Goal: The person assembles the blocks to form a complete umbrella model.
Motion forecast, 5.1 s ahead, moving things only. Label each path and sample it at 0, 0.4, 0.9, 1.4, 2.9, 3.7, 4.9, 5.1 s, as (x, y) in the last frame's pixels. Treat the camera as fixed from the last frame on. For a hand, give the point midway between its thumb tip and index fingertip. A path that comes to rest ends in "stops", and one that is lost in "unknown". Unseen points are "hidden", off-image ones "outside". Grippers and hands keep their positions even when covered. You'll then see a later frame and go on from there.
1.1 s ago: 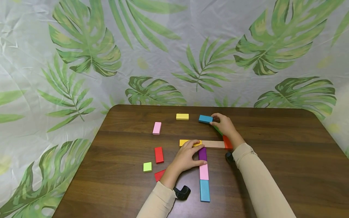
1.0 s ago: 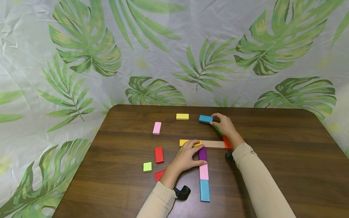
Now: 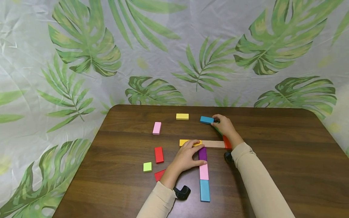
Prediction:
right hand: (213, 120) (214, 119) (214, 120) (215, 120) (224, 127) unknown

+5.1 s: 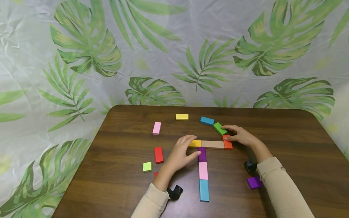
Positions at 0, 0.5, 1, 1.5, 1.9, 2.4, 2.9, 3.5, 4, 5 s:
red rectangular block: (159, 155) (159, 155) (159, 155) (159, 155) (159, 155) (159, 153) (160, 148) (167, 144) (176, 140) (181, 140)
left hand: (200, 144) (184, 142) (169, 145) (164, 150) (163, 154) (163, 152) (164, 148) (171, 144) (180, 140) (185, 139)

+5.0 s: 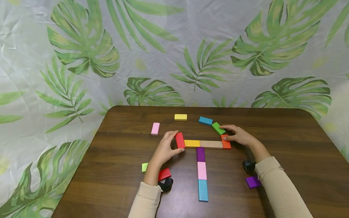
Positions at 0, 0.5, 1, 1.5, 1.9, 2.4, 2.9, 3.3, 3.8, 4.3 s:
red rectangular block: (180, 140) (175, 139) (172, 139) (173, 140) stops
red rectangular block: (164, 174) (162, 173) (161, 171) (161, 169) (161, 169) (161, 169) (161, 169) (161, 169) (161, 167) (160, 165)
left hand: (183, 139) (178, 138) (175, 138) (176, 139) (177, 139) (178, 139) (177, 136) (170, 130) (162, 129) (159, 130)

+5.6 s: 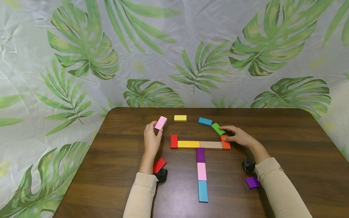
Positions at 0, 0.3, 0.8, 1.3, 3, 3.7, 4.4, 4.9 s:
pink rectangular block: (161, 123) (164, 120) (171, 120) (176, 123) (181, 127) stops
left hand: (162, 125) (165, 123) (172, 122) (176, 125) (182, 128) (181, 128) stops

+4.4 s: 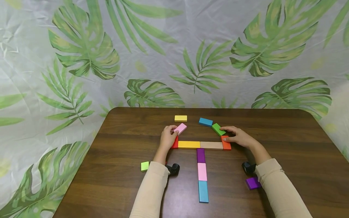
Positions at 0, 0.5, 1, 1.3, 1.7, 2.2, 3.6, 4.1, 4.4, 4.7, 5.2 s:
short light yellow block: (181, 118) (181, 118) (181, 118) (181, 118) (181, 118) (181, 118) (181, 120) (182, 116) (187, 114) (190, 115) (192, 119)
left hand: (180, 129) (180, 129) (180, 127) (178, 122) (177, 118) (177, 118) (179, 120) (180, 117) (185, 116) (188, 117) (190, 120)

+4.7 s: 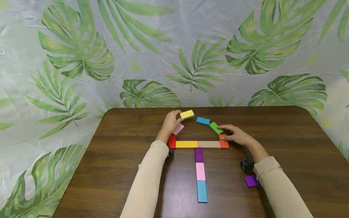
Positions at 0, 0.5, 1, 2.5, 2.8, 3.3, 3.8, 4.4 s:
short light yellow block: (187, 114) (189, 119) (189, 120) stops

